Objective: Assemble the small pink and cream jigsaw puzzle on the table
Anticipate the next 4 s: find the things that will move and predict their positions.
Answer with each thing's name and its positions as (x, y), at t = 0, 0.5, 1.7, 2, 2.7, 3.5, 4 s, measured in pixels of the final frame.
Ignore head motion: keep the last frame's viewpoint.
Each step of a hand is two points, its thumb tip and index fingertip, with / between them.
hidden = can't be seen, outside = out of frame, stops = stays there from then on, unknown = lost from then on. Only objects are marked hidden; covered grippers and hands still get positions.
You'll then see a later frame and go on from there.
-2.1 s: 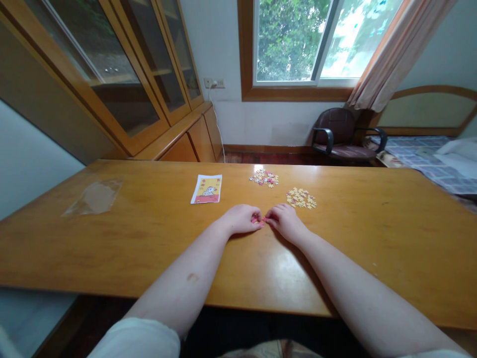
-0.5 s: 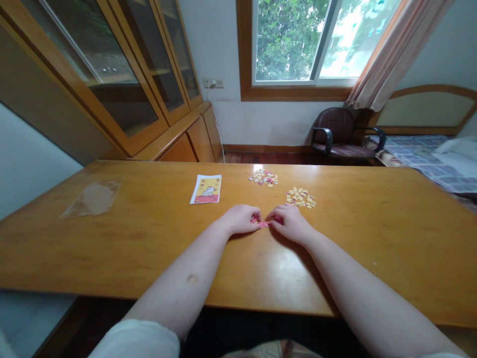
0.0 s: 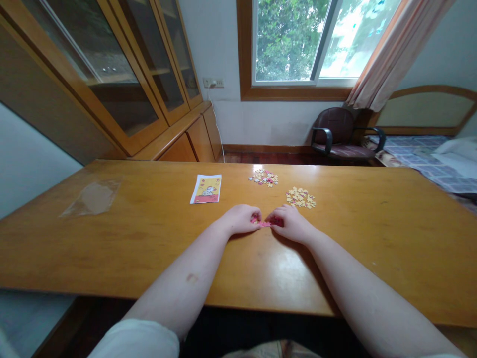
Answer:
left hand: (265, 226)/(260, 223) (261, 227)/(263, 227) (257, 222)/(258, 214) (255, 229)/(252, 213) (255, 229)/(254, 217) (254, 235)/(254, 221) (254, 209)/(253, 210)
right hand: (273, 225)/(269, 224) (273, 224)/(269, 224) (277, 222)/(271, 226) (272, 224)/(275, 214) (273, 229)/(275, 220) (272, 234)/(272, 225) (273, 216)/(274, 216)

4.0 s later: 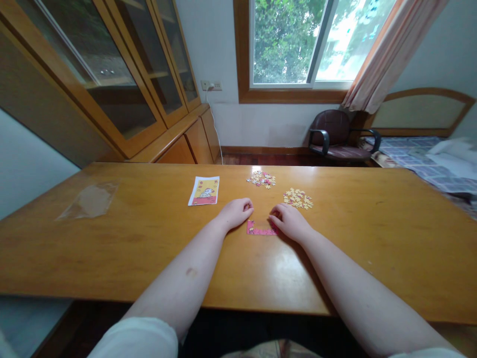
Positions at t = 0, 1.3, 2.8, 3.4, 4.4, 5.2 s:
cream puzzle piece: hidden hidden hidden hidden (290, 198) (272, 215)
left hand: (252, 210)/(251, 212) (249, 194)/(246, 194) stops
right hand: (271, 217)/(272, 217) (295, 186)/(294, 190) (289, 194)/(288, 194) (292, 194)/(289, 193) (288, 195)/(291, 196) (273, 216)/(273, 215)

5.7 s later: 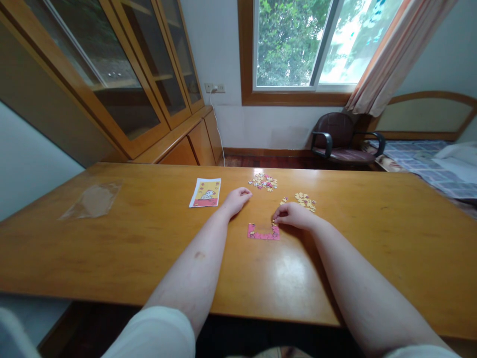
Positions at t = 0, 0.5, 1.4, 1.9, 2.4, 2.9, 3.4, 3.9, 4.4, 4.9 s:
cream puzzle piece: hidden hidden hidden hidden (304, 197) (275, 207) (266, 211) (251, 209) (253, 219) (252, 221)
left hand: (251, 196)/(251, 197) (251, 195)/(251, 197) (252, 195)/(251, 196) (251, 195)/(251, 197) (251, 195)/(251, 196) (259, 199)/(257, 197) (266, 214)/(262, 211) (251, 208)/(252, 206) (252, 220)/(252, 217) (251, 221)/(251, 219)
right hand: (276, 222)/(273, 221) (275, 225)/(274, 222) (308, 198)/(308, 200) (307, 202)/(309, 202) (304, 201)/(303, 198) (275, 207)/(273, 204) (268, 211)/(268, 208) (253, 243)/(252, 238) (256, 237)/(253, 236) (256, 238)/(253, 235)

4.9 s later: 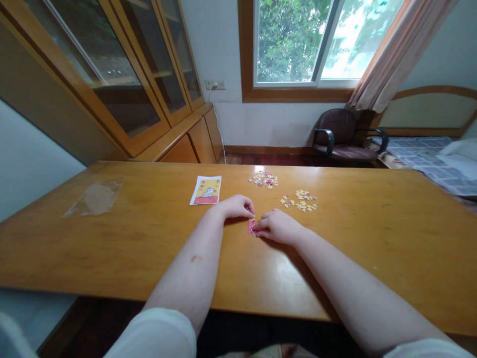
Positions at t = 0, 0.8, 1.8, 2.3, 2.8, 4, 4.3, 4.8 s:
cream puzzle piece: hidden hidden hidden hidden (291, 202) (280, 205) (267, 211) (269, 212)
left hand: (252, 219)/(252, 217) (251, 218)/(251, 216) (252, 196)/(250, 199) (252, 197)/(250, 200) (252, 197)/(251, 200) (253, 198)/(251, 200) (254, 198)/(253, 201) (258, 208)/(266, 209)
right hand: (256, 235)/(253, 232) (255, 236)/(253, 233) (253, 237)/(251, 228) (260, 220)/(261, 219) (293, 202)/(295, 204) (283, 207)/(281, 206) (270, 209)/(267, 210) (305, 195)/(304, 194)

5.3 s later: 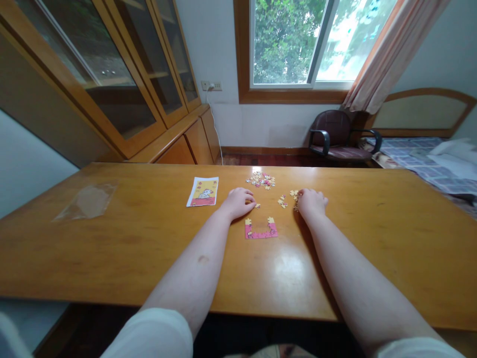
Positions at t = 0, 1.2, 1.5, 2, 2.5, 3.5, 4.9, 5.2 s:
cream puzzle piece: (257, 206) (248, 197) (248, 198) (248, 198) (249, 198) hidden hidden hidden
left hand: (255, 203)/(255, 206) (248, 198)/(251, 197) (248, 198)/(248, 196) (249, 198)/(249, 198) (247, 198)/(248, 198) (248, 197)/(250, 197) (254, 201)/(258, 202) (254, 201)/(258, 201)
right hand: (302, 196)/(299, 195) (275, 200)/(273, 201) (268, 206)/(266, 204) (266, 209)/(265, 205) (265, 225)/(264, 224) (273, 215)/(268, 216) (305, 198)/(301, 194) (294, 198)/(289, 198)

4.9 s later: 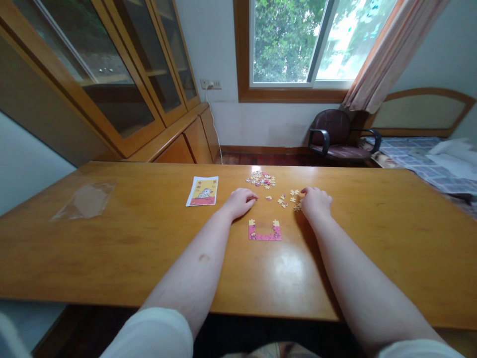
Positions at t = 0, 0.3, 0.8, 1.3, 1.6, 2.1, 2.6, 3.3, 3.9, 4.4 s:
cream puzzle piece: hidden (289, 198) (265, 211) stops
right hand: (305, 197)/(301, 194) (294, 197)/(289, 197) (272, 212)/(268, 213) (268, 212)/(266, 211) (267, 211)/(265, 211) (267, 210)/(267, 208) (273, 205)/(272, 205) (310, 198)/(308, 197) (310, 196)/(311, 194) (313, 196)/(314, 194)

